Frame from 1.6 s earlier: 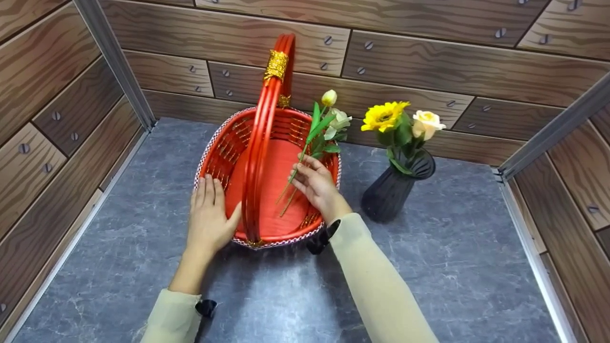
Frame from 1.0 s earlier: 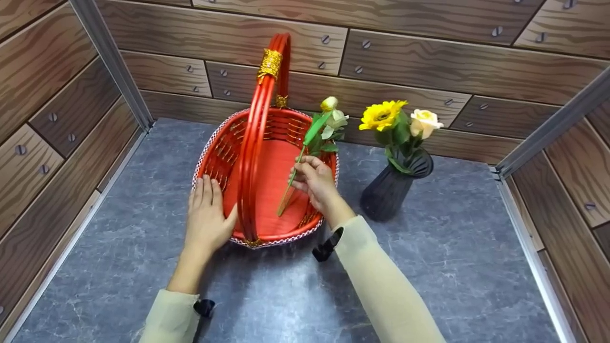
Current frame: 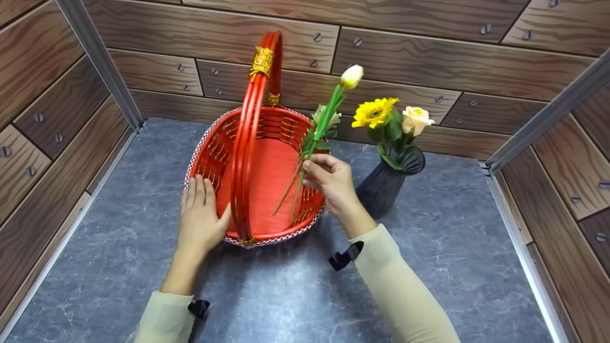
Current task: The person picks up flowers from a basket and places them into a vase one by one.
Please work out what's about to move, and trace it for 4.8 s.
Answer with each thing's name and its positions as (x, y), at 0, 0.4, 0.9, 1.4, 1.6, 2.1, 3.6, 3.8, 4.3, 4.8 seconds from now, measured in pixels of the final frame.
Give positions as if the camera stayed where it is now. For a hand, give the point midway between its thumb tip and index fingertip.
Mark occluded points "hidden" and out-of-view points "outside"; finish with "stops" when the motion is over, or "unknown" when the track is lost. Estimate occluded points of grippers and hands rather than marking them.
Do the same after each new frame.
cream tulip with green leaves: (316, 138) (335, 137) (360, 131) (407, 128) (426, 124) (461, 118) (447, 130) (443, 133) (426, 146) (413, 156)
right hand: (315, 167) (331, 166) (353, 160) (394, 152) (412, 149) (442, 141) (438, 146) (434, 150) (431, 155) (440, 152)

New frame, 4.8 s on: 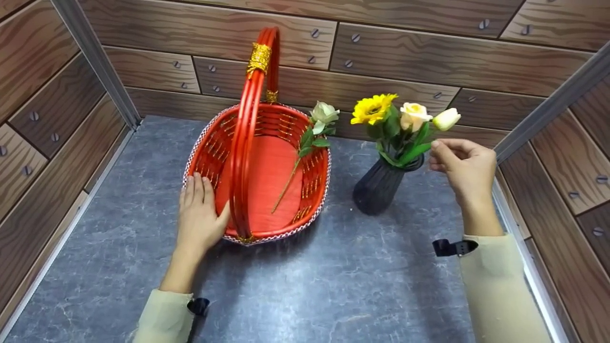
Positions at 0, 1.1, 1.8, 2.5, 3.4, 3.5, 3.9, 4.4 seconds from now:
right hand: (438, 149) (351, 157) (315, 165) (305, 165) stops

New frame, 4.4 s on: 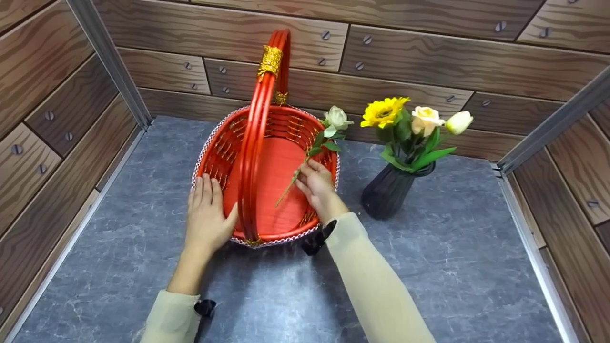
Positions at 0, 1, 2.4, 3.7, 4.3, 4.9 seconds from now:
pale green-white rose: (309, 157) (310, 151) (349, 147) (525, 144) (517, 139) (482, 138)
right hand: (314, 167) (312, 163) (344, 173) (486, 153) (479, 150) (454, 153)

